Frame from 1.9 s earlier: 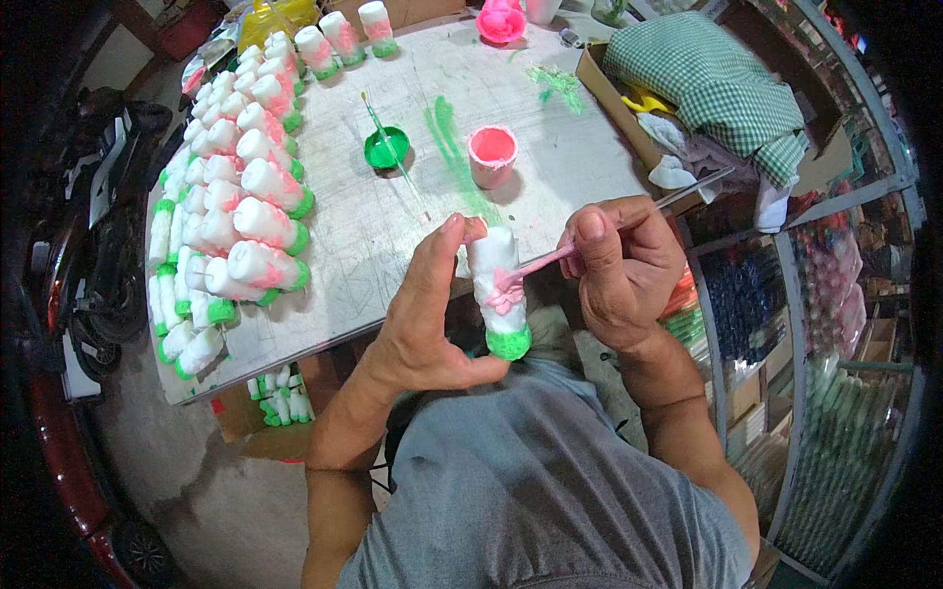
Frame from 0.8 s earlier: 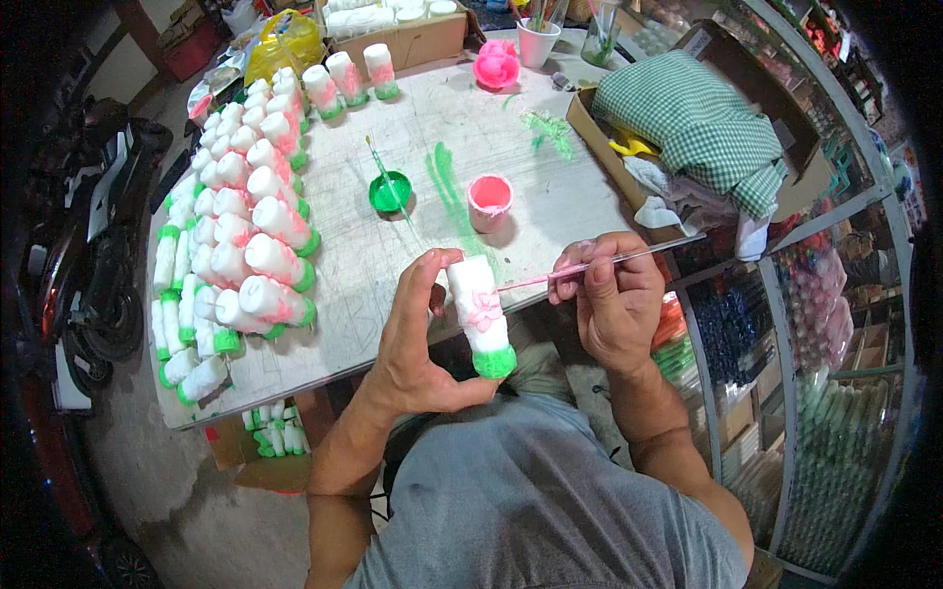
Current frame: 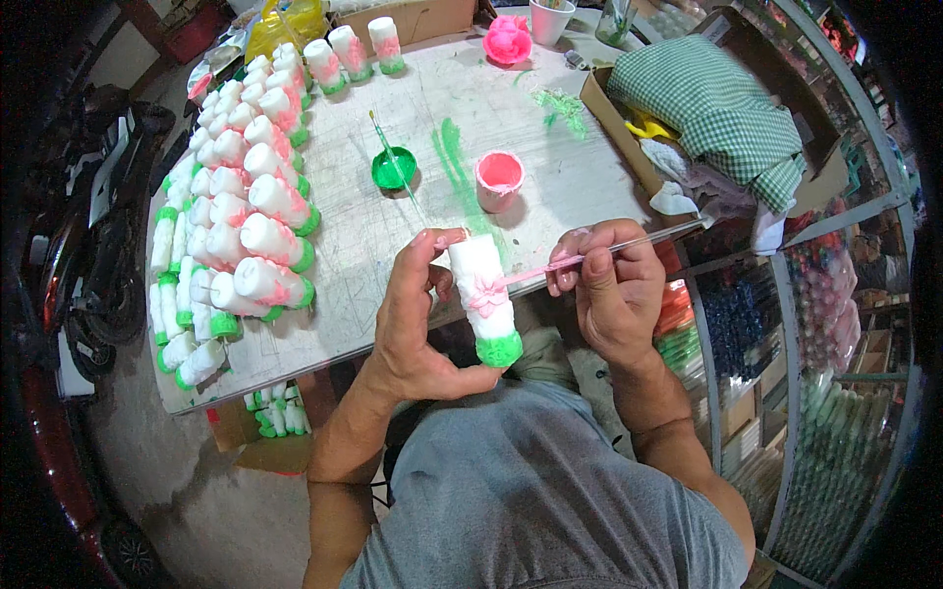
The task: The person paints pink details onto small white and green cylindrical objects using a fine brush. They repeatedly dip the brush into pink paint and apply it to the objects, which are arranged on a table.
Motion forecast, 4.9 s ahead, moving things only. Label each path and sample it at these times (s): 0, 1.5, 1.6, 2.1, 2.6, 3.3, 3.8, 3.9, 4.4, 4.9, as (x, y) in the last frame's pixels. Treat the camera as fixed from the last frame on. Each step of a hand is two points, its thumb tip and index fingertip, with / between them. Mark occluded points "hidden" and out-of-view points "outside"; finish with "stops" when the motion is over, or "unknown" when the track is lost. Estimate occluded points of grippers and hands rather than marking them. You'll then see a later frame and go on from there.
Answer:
pink paintbrush with clear handle: (601, 252) (608, 301) (607, 284) (602, 293) (591, 351) (613, 279) (607, 298) (608, 298) (620, 293) (615, 280)
left hand: (497, 355)/(428, 229) (498, 321)/(449, 252) (499, 320)/(448, 246) (494, 321)/(447, 246) (497, 313)/(470, 262) (503, 325)/(434, 241) (502, 320)/(434, 240) (502, 320)/(436, 238) (513, 340)/(428, 229) (515, 348)/(427, 230)
right hand: (597, 251)/(586, 243) (591, 304)/(586, 298) (593, 285)/(590, 274) (581, 293)/(594, 275) (532, 331)/(552, 319) (614, 273)/(601, 270) (588, 296)/(589, 284) (583, 295)/(588, 281) (603, 296)/(605, 281) (612, 280)/(601, 270)

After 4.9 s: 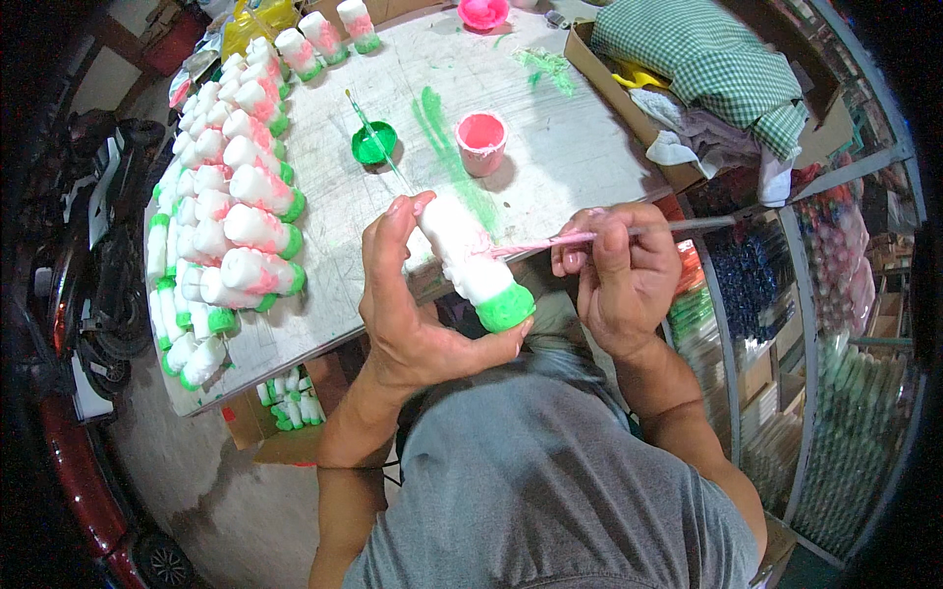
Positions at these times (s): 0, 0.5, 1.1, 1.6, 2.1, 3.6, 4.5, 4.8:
pink paintbrush with clear handle: (613, 234) (605, 254) (606, 253) (598, 222) (600, 226) (612, 267) (607, 282) (611, 278)
left hand: (513, 316)/(401, 195) (498, 304)/(418, 199) (494, 304)/(417, 198) (492, 311)/(427, 204) (488, 309)/(430, 205) (499, 312)/(437, 212) (488, 309)/(424, 203) (486, 310)/(424, 203)
right hand: (609, 234)/(597, 225) (596, 260)/(591, 242) (588, 256)/(588, 238) (585, 222)/(579, 212) (595, 222)/(587, 213) (591, 274)/(600, 250) (585, 284)/(589, 267) (588, 276)/(592, 261)

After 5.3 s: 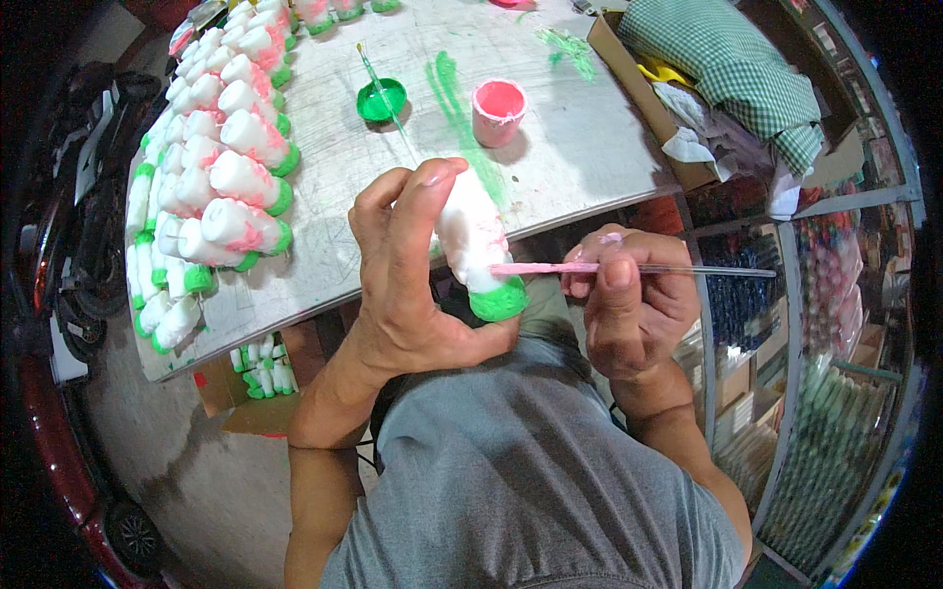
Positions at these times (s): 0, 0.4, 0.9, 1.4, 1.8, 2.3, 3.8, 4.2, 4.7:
white candle with green base: (479, 246) (478, 248) (478, 251) (481, 249) (474, 227) (475, 229) (468, 234) (470, 237) (475, 239)
pink paintbrush with clear handle: (631, 268) (630, 247) (636, 247) (632, 242) (636, 276) (638, 270) (625, 240) (615, 240) (626, 246)
left hand: (491, 284)/(443, 160) (495, 291)/(446, 166) (493, 292)/(447, 168) (492, 292)/(448, 165) (494, 291)/(403, 158) (495, 292)/(412, 158) (488, 298)/(422, 158) (487, 299)/(426, 161) (490, 295)/(431, 164)
right hand: (609, 260)/(609, 248) (611, 241)/(610, 234) (617, 238)/(612, 233) (613, 236)/(610, 229) (622, 271)/(630, 257) (613, 265)/(621, 252) (636, 242)/(621, 229) (617, 240)/(607, 229) (626, 244)/(616, 237)

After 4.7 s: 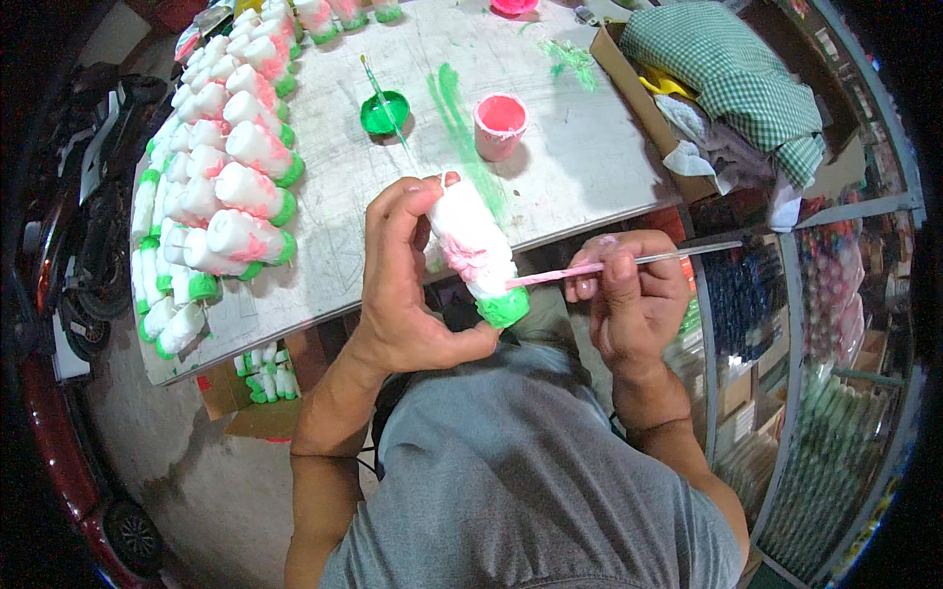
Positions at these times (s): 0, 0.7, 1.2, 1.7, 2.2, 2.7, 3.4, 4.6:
white candle with green base: (476, 253) (488, 266) (489, 263) (486, 267) (490, 273) (493, 276) (485, 293) (455, 241)
pink paintbrush with clear handle: (625, 262) (633, 255) (634, 252) (623, 268) (634, 260) (630, 264) (559, 223) (617, 286)
left hand: (490, 308)/(433, 180) (488, 313)/(449, 204) (490, 310)/(452, 206) (500, 326)/(444, 188) (500, 332)/(451, 197) (502, 334)/(459, 199) (476, 408)/(434, 188) (464, 293)/(405, 166)
right hand: (625, 260)/(615, 252) (633, 256)/(624, 243) (632, 249)/(626, 239) (621, 267)/(617, 253) (634, 266)/(630, 243) (624, 272)/(625, 247) (513, 375)/(522, 215) (605, 299)/(584, 272)

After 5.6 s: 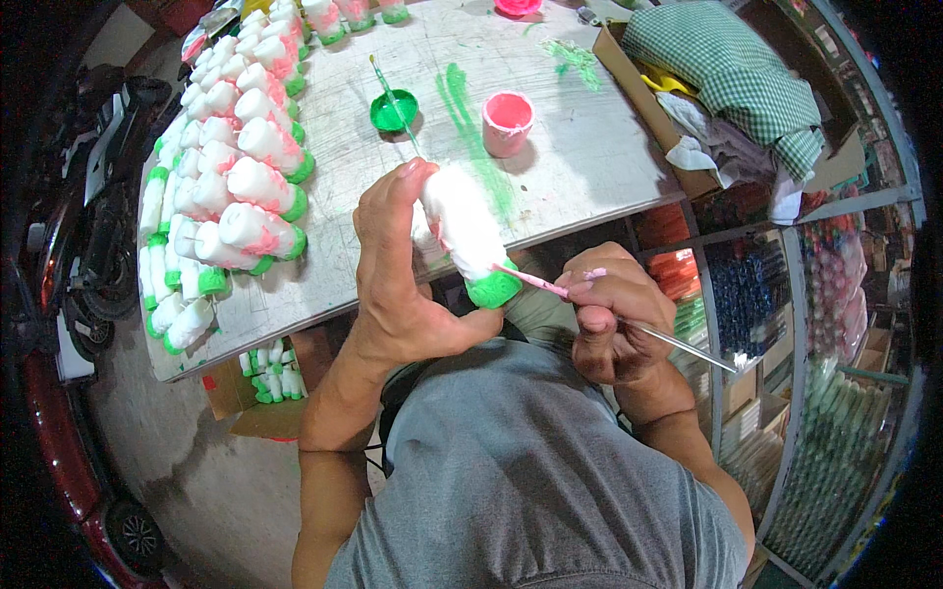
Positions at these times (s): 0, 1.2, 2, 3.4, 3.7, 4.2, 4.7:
white candle with green base: (469, 236) (466, 230) (475, 246) (472, 241) (471, 242) (469, 241) (451, 251)
pink paintbrush with clear handle: (613, 312) (633, 253) (631, 276) (625, 316) (632, 310) (633, 298) (641, 274)
left hand: (480, 287)/(420, 162) (487, 284)/(385, 160) (499, 297)/(435, 178) (497, 285)/(425, 183) (497, 286)/(421, 185) (500, 286)/(418, 183) (487, 330)/(388, 175)
right hand: (569, 309)/(572, 288) (638, 257)/(612, 245) (626, 274)/(607, 262) (575, 313)/(587, 296) (586, 292)/(590, 280) (591, 284)/(593, 276) (641, 277)/(626, 262)

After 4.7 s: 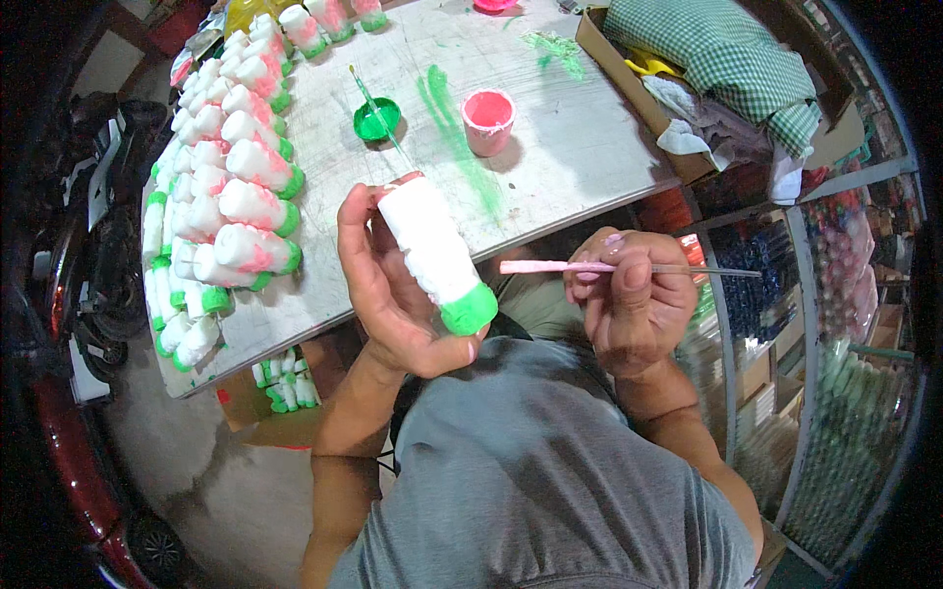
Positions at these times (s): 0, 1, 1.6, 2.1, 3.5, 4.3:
white candle with green base: (436, 256) (445, 257) (415, 249) (438, 245) (435, 231) (441, 235)
pink paintbrush with clear handle: (631, 268) (627, 284) (559, 93) (571, 79) (581, 277) (589, 278)
left hand: (478, 333)/(369, 185) (489, 307)/(381, 204) (421, 322)/(367, 172) (451, 317)/(383, 164) (470, 277)/(365, 179) (482, 294)/(365, 173)
right hand: (631, 272)/(615, 257) (579, 278)/(585, 268) (530, 99)/(552, 96) (545, 80)/(552, 81) (547, 279)/(553, 259) (574, 290)/(574, 261)

